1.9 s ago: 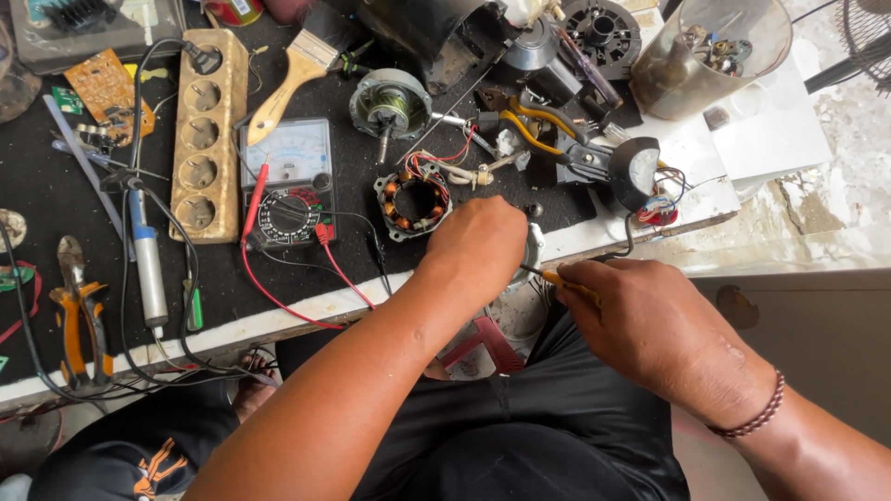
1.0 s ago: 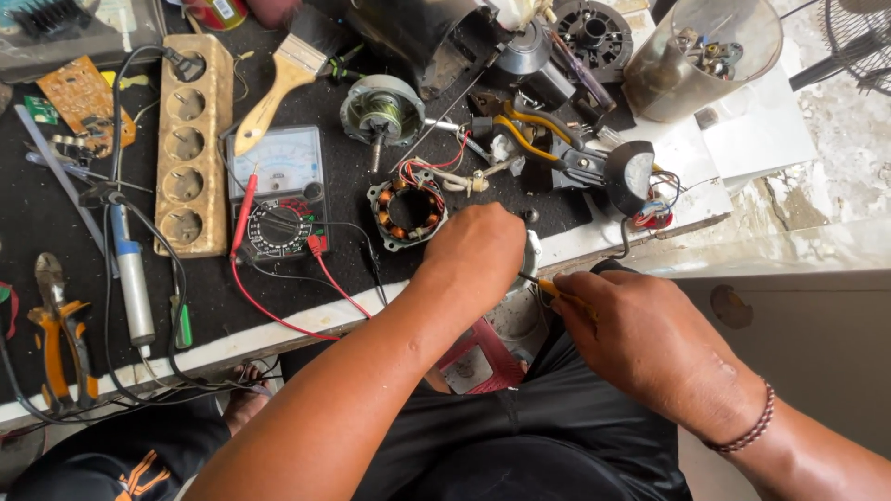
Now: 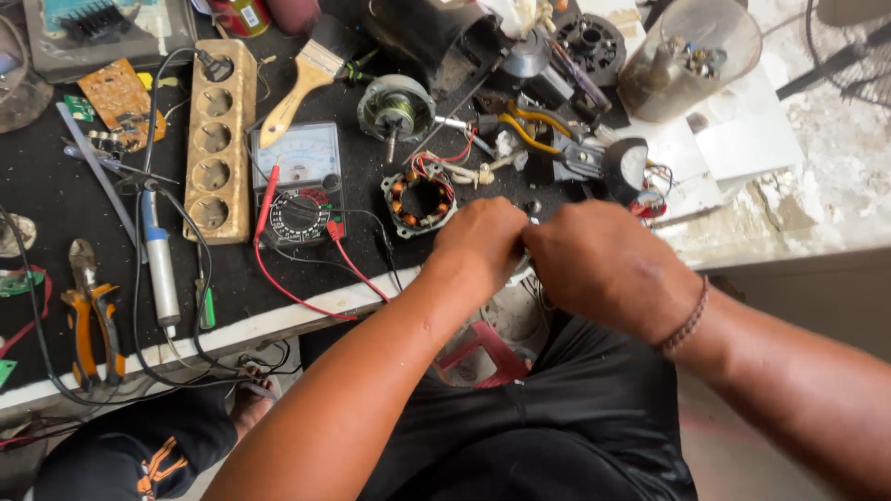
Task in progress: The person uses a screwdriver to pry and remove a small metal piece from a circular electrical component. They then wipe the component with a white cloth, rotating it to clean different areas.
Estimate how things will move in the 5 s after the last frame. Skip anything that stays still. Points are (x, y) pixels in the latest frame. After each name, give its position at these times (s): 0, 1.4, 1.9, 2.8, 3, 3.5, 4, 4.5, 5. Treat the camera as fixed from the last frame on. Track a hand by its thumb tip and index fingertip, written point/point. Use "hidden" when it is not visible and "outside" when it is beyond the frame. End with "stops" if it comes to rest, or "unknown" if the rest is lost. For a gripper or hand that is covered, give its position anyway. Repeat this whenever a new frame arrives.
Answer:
round silver motor end cap: (523, 259) (509, 240) (507, 242) (518, 286) (529, 289) (525, 292) (532, 296) (544, 341) (536, 318)
yellow-handled screwdriver: hidden (606, 240) (547, 233) (548, 304) (549, 299) (556, 296) (642, 274) (655, 412) (650, 329)
left hand: (501, 238)/(502, 247) (476, 239)/(486, 242) (493, 258)/(519, 219) (518, 324)/(489, 258) (534, 331)/(504, 260) (530, 333)/(504, 266) (509, 327)/(500, 248) (492, 312)/(513, 228) (515, 297)/(505, 231)
right hand: (552, 251)/(561, 269) (603, 245)/(594, 212) (528, 249)/(546, 235) (537, 311)/(540, 272) (523, 310)/(529, 270) (523, 310)/(528, 269) (595, 292)/(572, 257) (595, 380)/(592, 360) (583, 342)/(594, 281)

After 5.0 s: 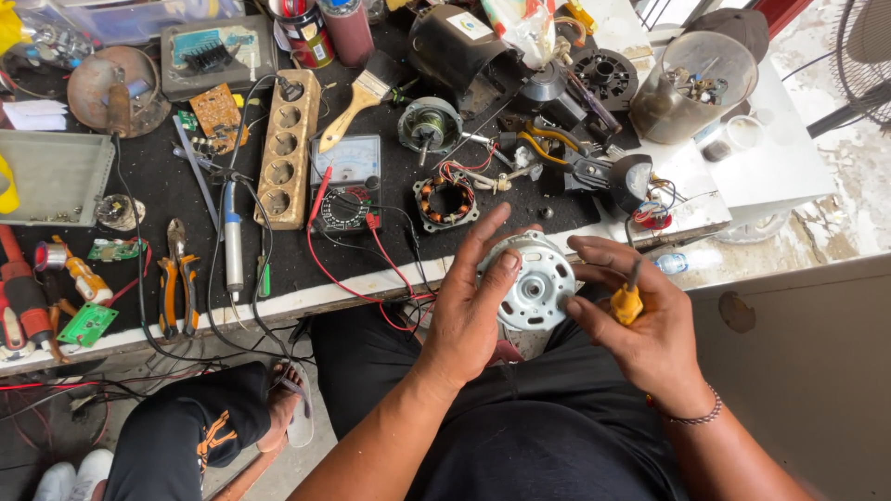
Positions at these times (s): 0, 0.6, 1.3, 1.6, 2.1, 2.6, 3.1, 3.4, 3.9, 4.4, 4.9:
round silver motor end cap: (530, 283) (528, 282) (479, 251) (480, 251) (492, 257) (498, 266) (501, 265) (459, 260) (459, 315) (447, 328) (449, 349)
yellow-handled screwdriver: (628, 298) (615, 276) (560, 306) (553, 306) (547, 305) (552, 307) (554, 306) (596, 285) (558, 219) (538, 209) (524, 187)
left hand: (510, 258)/(508, 210) (510, 269)/(510, 232) (472, 255)/(466, 223) (487, 266)/(473, 226) (506, 275)/(488, 231) (512, 283)/(501, 240) (511, 281)/(503, 238) (470, 271)/(458, 233) (449, 316)/(449, 283) (435, 330)/(440, 294) (439, 351)/(444, 315)
right hand: (571, 308)/(582, 257) (557, 294)/(571, 247) (568, 334)/(551, 294) (560, 336)/(547, 293) (551, 331)/(542, 286) (559, 331)/(540, 292) (561, 327)/(541, 290) (601, 304)/(590, 272) (564, 239)/(564, 212) (543, 226)/(544, 198) (534, 207)/(533, 180)

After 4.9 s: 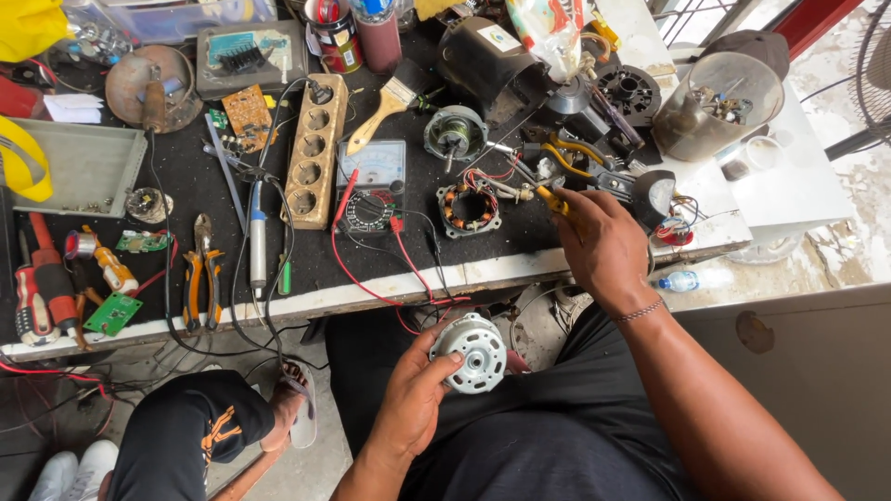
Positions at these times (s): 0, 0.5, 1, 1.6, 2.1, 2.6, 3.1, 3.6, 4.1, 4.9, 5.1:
round silver motor end cap: (469, 355) (445, 353) (442, 340) (473, 288) (421, 272) (471, 273) (511, 268) (569, 228) (533, 249) (524, 251) (524, 251)
yellow-handled screwdriver: (548, 198) (530, 160) (529, 137) (527, 168) (567, 135) (568, 127) stops
small metal bushing: (567, 225) (567, 225) (567, 225) (567, 225) (567, 225) (567, 225) (567, 225) hidden hidden (571, 225) (588, 221)
left hand: (460, 356)/(464, 321) (432, 354)/(434, 321) (427, 340)/(426, 303) (459, 286)/(450, 252) (402, 274)/(393, 242) (457, 270)/(451, 242) (501, 259)/(491, 232) (464, 263)/(467, 237) (504, 286)/(505, 231) (532, 290)/(517, 227) (536, 291)/(519, 225)
right hand: (558, 218)/(558, 191) (532, 175)/(534, 148) (524, 153)/(531, 132) (520, 184)/(534, 161) (576, 163)/(572, 131) (586, 115)/(575, 102) (510, 307)/(523, 217) (554, 264)/(589, 189) (520, 288)/(538, 214) (566, 236)/(574, 215) (586, 229)/(591, 210)

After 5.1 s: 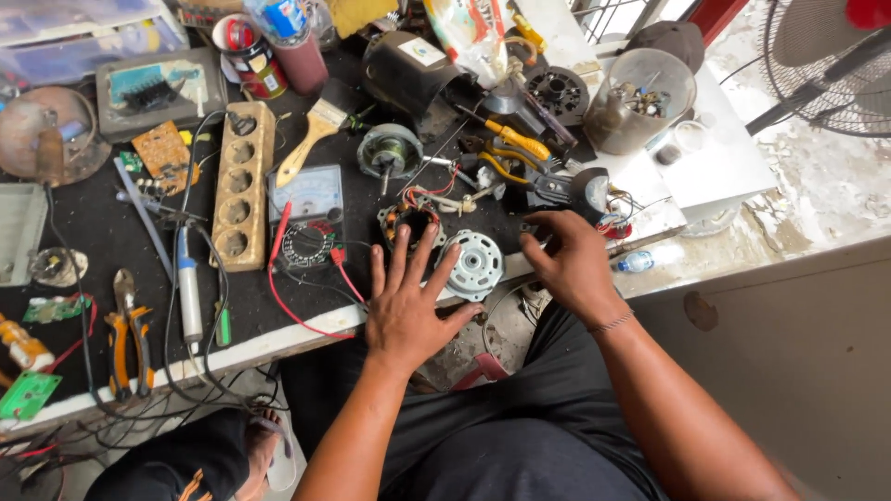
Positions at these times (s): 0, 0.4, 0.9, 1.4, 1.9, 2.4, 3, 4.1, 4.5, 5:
small metal bushing: (528, 228) (638, 167) (632, 172) stops
left hand: (485, 305)/(459, 242) (489, 308)/(459, 241) (485, 308)/(458, 238) (483, 312)/(451, 240) (403, 280)/(401, 262) outside outside outside (424, 128)/(439, 138) (479, 186)/(476, 173)
right hand: (528, 235)/(531, 215) (635, 173)/(647, 163) (638, 176)/(649, 165) (617, 168)/(623, 151) (499, 236)/(506, 229) (505, 222)/(496, 219) (511, 217)/(497, 214) (521, 224)/(504, 222) (522, 216)/(503, 214) (522, 213)/(503, 208)

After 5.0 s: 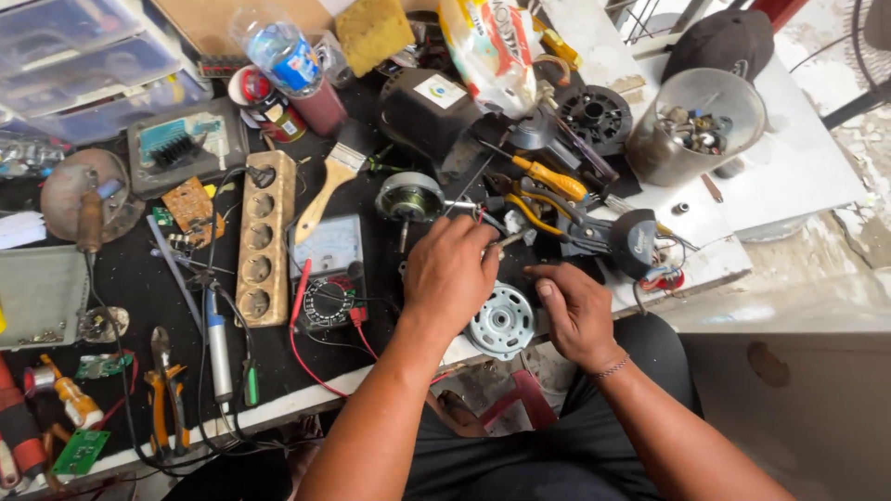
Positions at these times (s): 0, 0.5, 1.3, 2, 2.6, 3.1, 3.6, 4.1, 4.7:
round silver motor end cap: (500, 320) (500, 320) (500, 320) (500, 320) (500, 320) (496, 319) (507, 361) (494, 414) (496, 405)
small white cloth: (517, 223) (517, 223) (505, 213) (504, 309) (577, 340) (584, 353) (594, 370) (605, 390) (596, 359)
left hand: (496, 250)/(493, 235) (517, 232)/(493, 237) (492, 224)/(481, 207) (498, 343)/(488, 327) (487, 388)/(479, 373) (459, 382)/(462, 366) (502, 408)/(462, 333) (447, 427)/(494, 380) (528, 477)/(484, 368)
right hand: (545, 281)/(524, 271) (538, 279)/(523, 272) (538, 282)/(523, 274) (517, 328)/(517, 279) (570, 360)/(563, 338) (481, 381)/(509, 288) (499, 406)/(512, 341) (602, 407)/(595, 385) (612, 394)/(601, 357)

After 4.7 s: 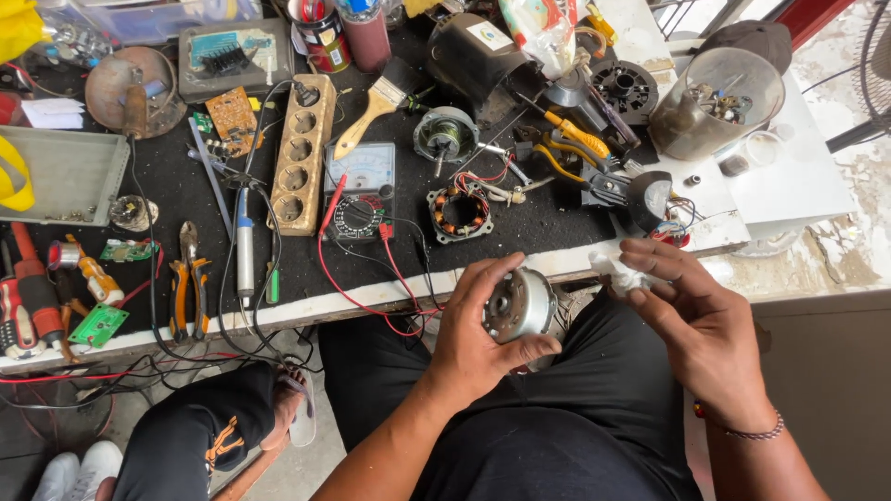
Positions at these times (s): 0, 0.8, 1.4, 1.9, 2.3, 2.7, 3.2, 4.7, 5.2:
round silver motor end cap: (519, 306) (532, 325) (524, 291) (532, 311) (543, 311) (531, 311) (520, 300) (539, 318) (535, 304)
small white cloth: (618, 271) (566, 291) (608, 307) (570, 279) (575, 266) (562, 278) hidden (574, 283) hidden
left hand: (554, 345)/(521, 257) (579, 372)/(534, 267) (568, 353)/(519, 225) (576, 352)/(542, 258) (562, 355)/(551, 255) (548, 340)/(544, 263) (531, 328)/(528, 253) (547, 354)/(552, 264) (550, 341)/(536, 253)
right hand: (633, 294)/(627, 262) (571, 303)/(555, 286) (620, 309)/(609, 298) (580, 294)/(561, 278) (578, 285)/(569, 262) (569, 301)/(560, 287) (571, 314)/(550, 303) (581, 285)/(565, 268) (595, 295)/(576, 275)

